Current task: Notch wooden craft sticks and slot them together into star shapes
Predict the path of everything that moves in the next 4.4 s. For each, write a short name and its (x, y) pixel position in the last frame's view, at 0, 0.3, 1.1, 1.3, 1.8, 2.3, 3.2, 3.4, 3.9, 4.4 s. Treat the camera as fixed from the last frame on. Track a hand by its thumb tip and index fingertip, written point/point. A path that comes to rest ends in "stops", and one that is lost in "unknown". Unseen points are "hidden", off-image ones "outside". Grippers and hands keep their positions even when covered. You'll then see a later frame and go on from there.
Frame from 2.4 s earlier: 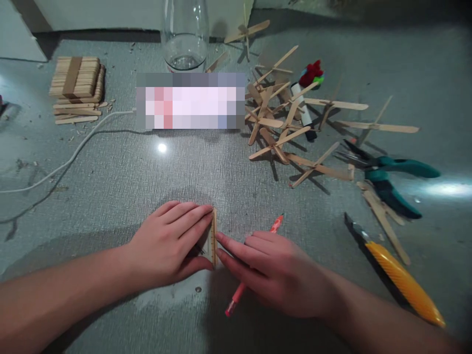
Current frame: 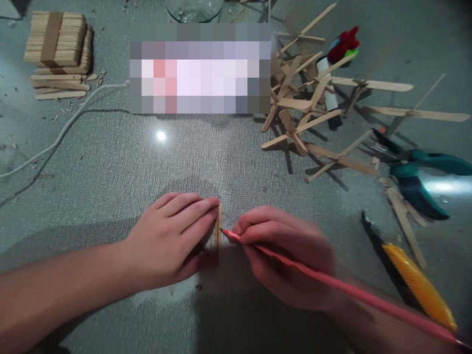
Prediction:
red-orange pencil: (317, 275) (276, 291) (263, 297) (263, 296) (265, 297) (266, 298) stops
left hand: (215, 254)/(218, 214) (216, 256)/(219, 213) (213, 255)/(218, 220) (213, 254)/(219, 220) (213, 255)/(218, 222) (215, 257)/(217, 221) stops
right hand: (247, 243)/(241, 251) (242, 255)/(230, 257) (241, 259)/(222, 251) (241, 260)/(224, 252) (241, 259)/(225, 251) (242, 258)/(225, 251) (235, 253)/(224, 251) stops

